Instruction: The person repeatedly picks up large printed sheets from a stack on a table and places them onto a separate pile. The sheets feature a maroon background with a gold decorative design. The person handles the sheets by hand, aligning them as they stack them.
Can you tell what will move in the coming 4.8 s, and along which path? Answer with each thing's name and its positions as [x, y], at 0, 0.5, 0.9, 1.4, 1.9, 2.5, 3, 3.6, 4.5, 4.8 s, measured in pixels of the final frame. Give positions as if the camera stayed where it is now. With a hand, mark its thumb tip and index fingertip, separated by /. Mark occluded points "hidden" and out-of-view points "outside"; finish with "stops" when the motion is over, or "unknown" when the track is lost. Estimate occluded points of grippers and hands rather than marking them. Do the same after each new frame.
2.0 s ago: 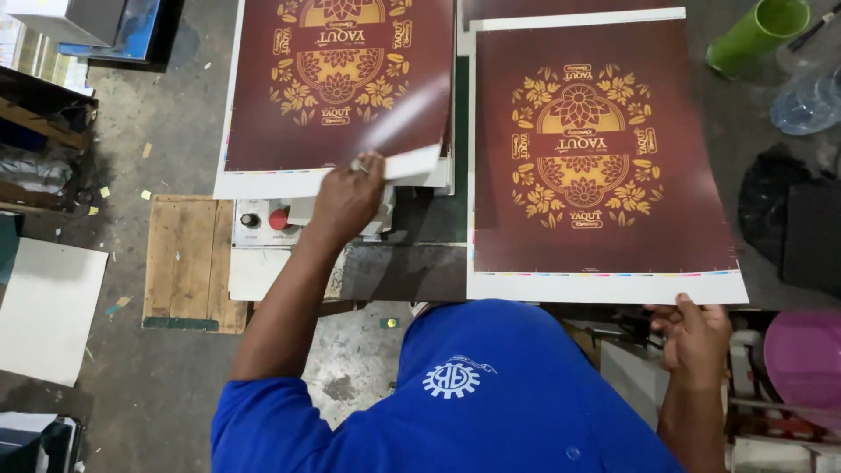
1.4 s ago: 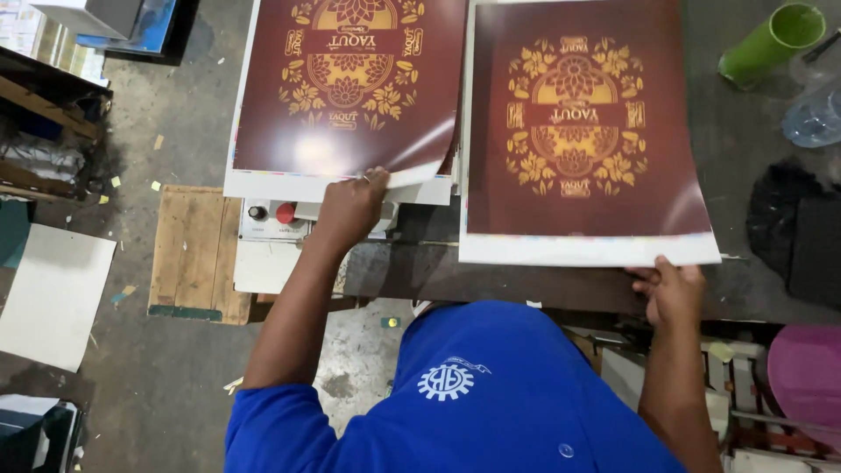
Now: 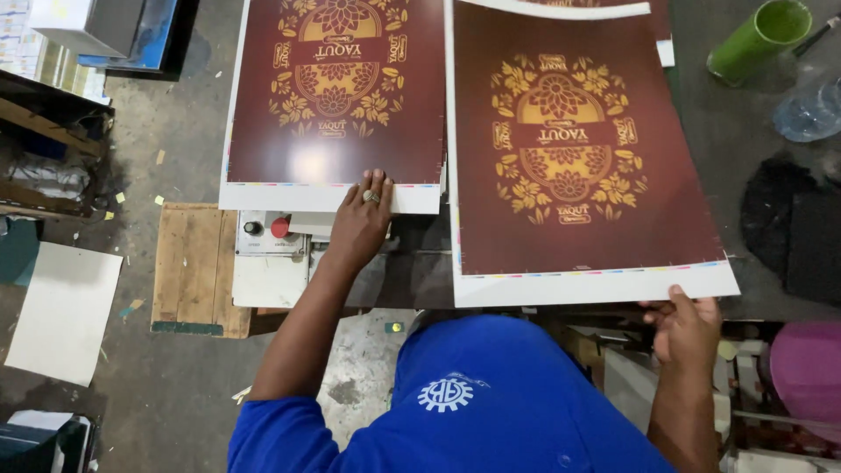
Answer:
maroon and gold printed sheet: [565, 141] [575, 166] [569, 100] [576, 105] hidden hidden hidden hidden hidden hidden
maroon and gold printed sheet: [339, 59] [320, 87] [324, 111] [394, 206] [520, 198] [565, 188] [571, 111] [571, 111] [571, 111] hidden
maroon and gold printed sheet: hidden hidden hidden [252, 206] [252, 206] [302, 160] [317, 187] [428, 362] [565, 251] [567, 198]
maroon and gold printed sheet: hidden hidden hidden hidden hidden hidden hidden [268, 114] [323, 104] [325, 115]
left hand: [385, 210]/[384, 179] [376, 216]/[378, 195] [360, 208]/[361, 194] [477, 317]/[478, 301] [380, 254]/[381, 234] [345, 193]/[337, 188] [338, 212]/[338, 200] [443, 280]/[440, 258] [339, 199]/[338, 195] [337, 218]/[341, 202]
right hand: [673, 287]/[674, 275] [676, 309]/[678, 295] [663, 231]/[659, 227] [495, 300]/[489, 281] [638, 337]/[645, 321] [665, 319]/[671, 304] [649, 260]/[660, 248] [570, 298]/[577, 277] [665, 332]/[675, 316] [663, 263]/[670, 248]

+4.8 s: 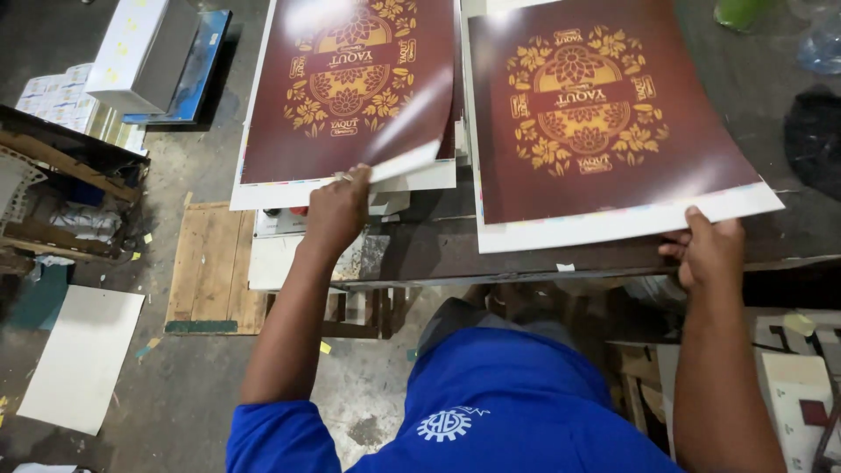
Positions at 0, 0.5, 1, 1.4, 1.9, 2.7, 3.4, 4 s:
maroon and gold printed sheet: [581, 102] [642, 61] [642, 61] [642, 61] hidden hidden hidden hidden
maroon and gold printed sheet: [352, 66] [434, 122] [539, 135] [601, 148] [590, 139] [578, 55] hidden hidden
maroon and gold printed sheet: hidden [293, 105] [293, 105] [356, 64] [354, 60] [390, 108] [573, 117] [588, 144]
maroon and gold printed sheet: hidden hidden hidden hidden hidden [269, 118] [269, 118] [338, 67]
left hand: [363, 187]/[366, 172] [496, 260]/[501, 234] [431, 225]/[421, 196] [366, 179]/[371, 163] [378, 196]/[383, 178] [438, 251]/[445, 229] [420, 223]/[405, 184] [359, 164]/[353, 161]
right hand: [691, 214]/[695, 202] [559, 268]/[549, 250] [683, 268]/[688, 250] [744, 298]/[743, 288] [712, 286]/[714, 273] [606, 262]/[601, 243] [712, 265]/[727, 249] [736, 280]/[746, 263]

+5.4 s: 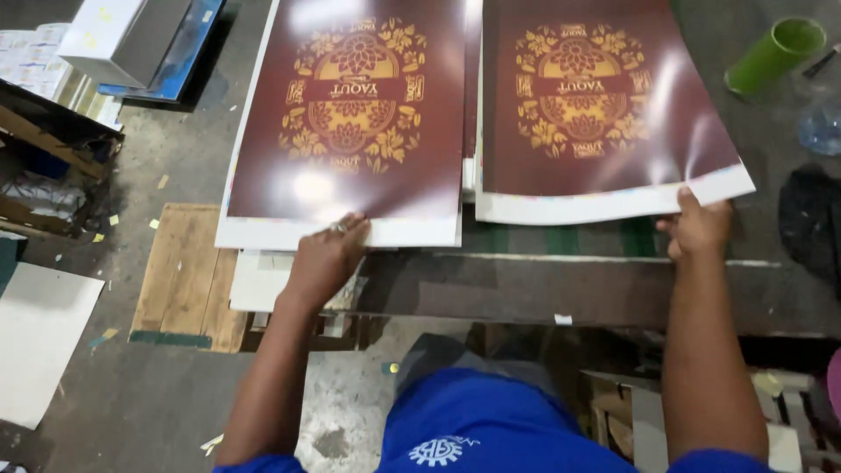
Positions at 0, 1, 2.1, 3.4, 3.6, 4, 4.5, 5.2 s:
maroon and gold printed sheet: [581, 92] outside hidden hidden hidden hidden hidden hidden
maroon and gold printed sheet: [355, 95] [368, 35] [561, 63] outside outside hidden hidden hidden
maroon and gold printed sheet: hidden hidden [341, 99] [382, 33] [442, 75] [586, 82] [566, 36] outside
left hand: [357, 243]/[361, 223] [337, 251]/[349, 224] [399, 252]/[372, 194] [455, 196]/[460, 171] [499, 235]/[494, 203] [395, 239]/[383, 197] [381, 227]/[385, 207] [482, 211]/[486, 188]
right hand: [684, 190]/[688, 184] [633, 16]/[633, 19] [643, 204]/[649, 195] [512, 203]/[503, 183] [553, 209]/[548, 198] [675, 216]/[678, 206] [651, 133]/[652, 128] [525, 223]/[518, 206]

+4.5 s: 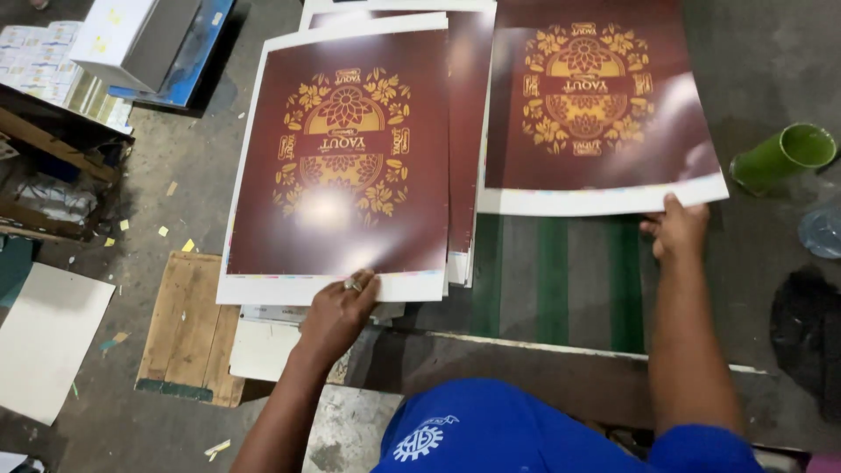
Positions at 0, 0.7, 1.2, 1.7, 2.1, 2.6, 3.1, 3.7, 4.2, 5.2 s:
maroon and gold printed sheet: [586, 89] [606, 44] hidden hidden hidden hidden hidden hidden hidden hidden
maroon and gold printed sheet: [344, 147] [421, 181] [612, 208] [605, 169] [595, 86] [595, 86] [595, 86] hidden hidden hidden
maroon and gold printed sheet: hidden [274, 166] [274, 166] [353, 166] [351, 167] [441, 205] [599, 233] [587, 174] [585, 119] [585, 119]
maroon and gold printed sheet: hidden hidden hidden hidden hidden [290, 147] [290, 147] [370, 146] [377, 178] [582, 304]
left hand: [366, 298]/[372, 278] [469, 309]/[474, 288] [409, 311]/[385, 255] [369, 296]/[377, 280] [371, 307]/[380, 285] [500, 353]/[500, 322] [406, 300]/[391, 254] [388, 286]/[390, 270] [387, 310]/[392, 289] [384, 285]/[387, 258]
right hand: [669, 194]/[671, 188] [520, 297]/[515, 274] [689, 335]/[694, 326] [667, 285]/[676, 275] [636, 211]/[633, 205] [543, 325]/[541, 308] [690, 375]/[696, 364] [657, 293]/[657, 284] [602, 293]/[602, 276] [685, 395]/[688, 384]

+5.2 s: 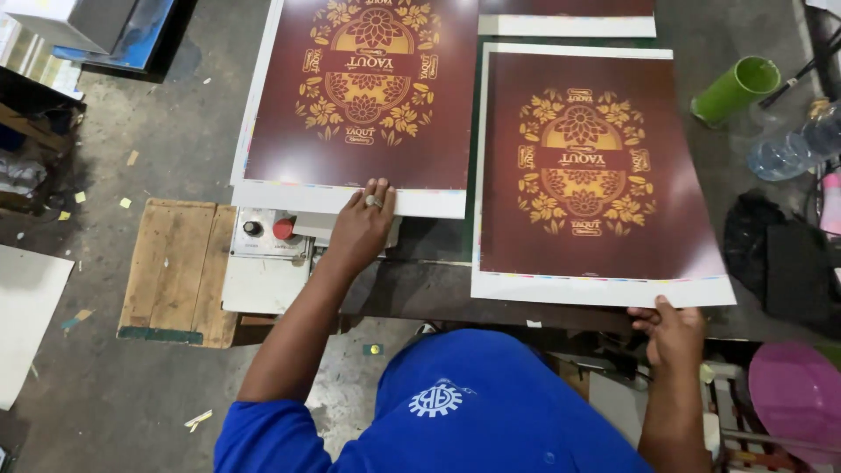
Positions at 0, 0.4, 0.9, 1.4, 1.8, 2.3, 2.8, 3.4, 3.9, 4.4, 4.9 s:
maroon and gold printed sheet: [583, 163] [564, 99] [566, 28] [566, 28] [566, 28] hidden hidden hidden hidden hidden hidden
maroon and gold printed sheet: [371, 68] [368, 70] [356, 70] [402, 136] [535, 159] [571, 140] [630, 60] [630, 60] [630, 60] hidden hidden
maroon and gold printed sheet: hidden hidden [429, 143] [429, 143] [429, 143] [368, 78] [375, 81] [470, 145] [563, 141] [560, 159] [571, 67]
maroon and gold printed sheet: hidden hidden hidden hidden hidden hidden hidden [385, 110] [385, 110] [353, 46] [385, 74]
left hand: [384, 214]/[386, 186] [377, 211]/[382, 193] [347, 204]/[352, 181] [473, 288]/[477, 265] [425, 236]/[415, 193] [377, 190]/[382, 179] [363, 203]/[370, 190] [517, 283]/[518, 256] [393, 215]/[376, 170] [371, 204]/[366, 191] [345, 189]/[348, 180]
right hand: [659, 297]/[660, 288] [640, 231]/[639, 224] [629, 183]/[624, 182] [504, 266]/[499, 254] [636, 281]/[643, 268] [643, 250]/[647, 241] [627, 196]/[618, 195] [538, 252]/[529, 244] [649, 266]/[652, 256] [638, 288]/[643, 279] [632, 168]/[630, 165]

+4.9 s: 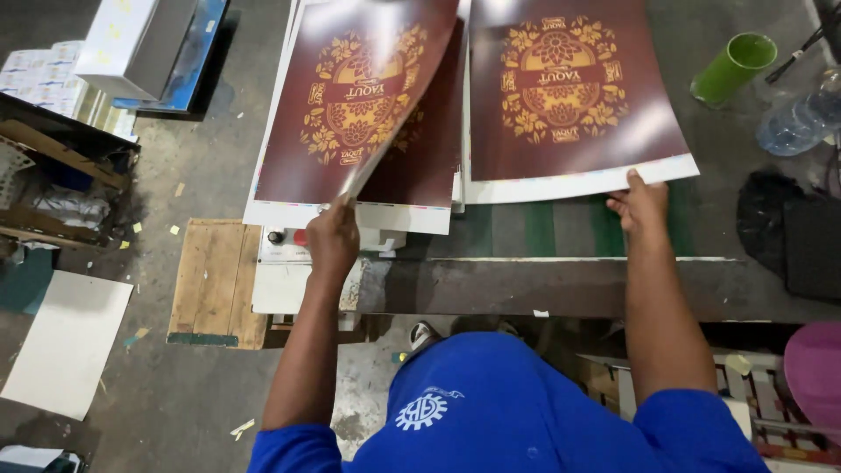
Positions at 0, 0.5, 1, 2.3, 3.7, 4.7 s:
maroon and gold printed sheet: [561, 81] [583, 45] [583, 45] hidden hidden hidden
maroon and gold printed sheet: [365, 97] [430, 117] [535, 129] [536, 65] [536, 65] hidden
maroon and gold printed sheet: [420, 158] [420, 158] [420, 158] [368, 120] [575, 176] [452, 39]
maroon and gold printed sheet: hidden hidden hidden [263, 115] [321, 85] [347, 110]
left hand: [351, 206]/[353, 197] [460, 260]/[465, 240] [415, 243]/[401, 207] [398, 246]/[395, 226] [341, 184]/[341, 183] [425, 240]/[414, 214]
right hand: [631, 173]/[631, 171] [511, 257]/[503, 243] [630, 260]/[636, 250] [588, 223]/[589, 217] [670, 302]/[674, 295] [478, 235]/[472, 234]

